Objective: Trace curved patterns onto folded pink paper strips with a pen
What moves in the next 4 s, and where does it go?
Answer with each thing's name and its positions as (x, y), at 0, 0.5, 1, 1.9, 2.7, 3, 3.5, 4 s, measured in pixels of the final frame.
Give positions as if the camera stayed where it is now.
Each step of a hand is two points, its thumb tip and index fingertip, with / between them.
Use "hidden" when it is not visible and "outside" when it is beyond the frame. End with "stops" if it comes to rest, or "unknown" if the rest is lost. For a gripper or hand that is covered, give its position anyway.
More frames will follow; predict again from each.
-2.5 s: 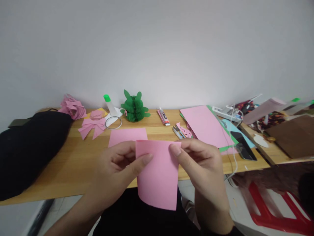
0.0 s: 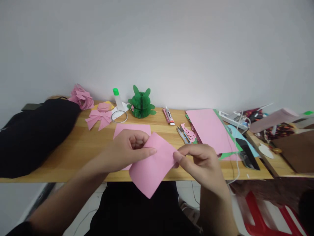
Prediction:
small pink paper square: (153, 165) (150, 164) (159, 174) (162, 172) (164, 174) (162, 173) (161, 175) (162, 177)
left hand: (158, 150)/(147, 157) (151, 150)/(147, 153) (159, 158)/(157, 162) (166, 187)/(164, 170) (166, 186)/(165, 170) (159, 184)/(158, 167) (158, 167)/(155, 167) (160, 169)/(160, 166)
right hand: (173, 153)/(174, 167) (167, 160)/(165, 172) (170, 179)/(166, 188) (173, 180)/(169, 190) (171, 172)/(171, 163) (171, 172)/(172, 163) (161, 171)/(161, 163) (165, 168)/(163, 166)

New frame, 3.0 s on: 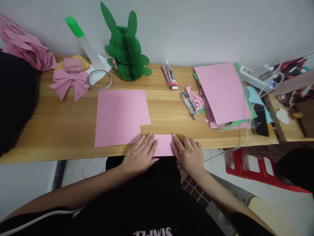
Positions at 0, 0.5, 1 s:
left hand: (159, 155)/(157, 140) (157, 141)/(154, 140) (160, 141)/(159, 138)
right hand: (172, 144)/(172, 135) (160, 142)/(161, 135) (164, 140)/(162, 138)

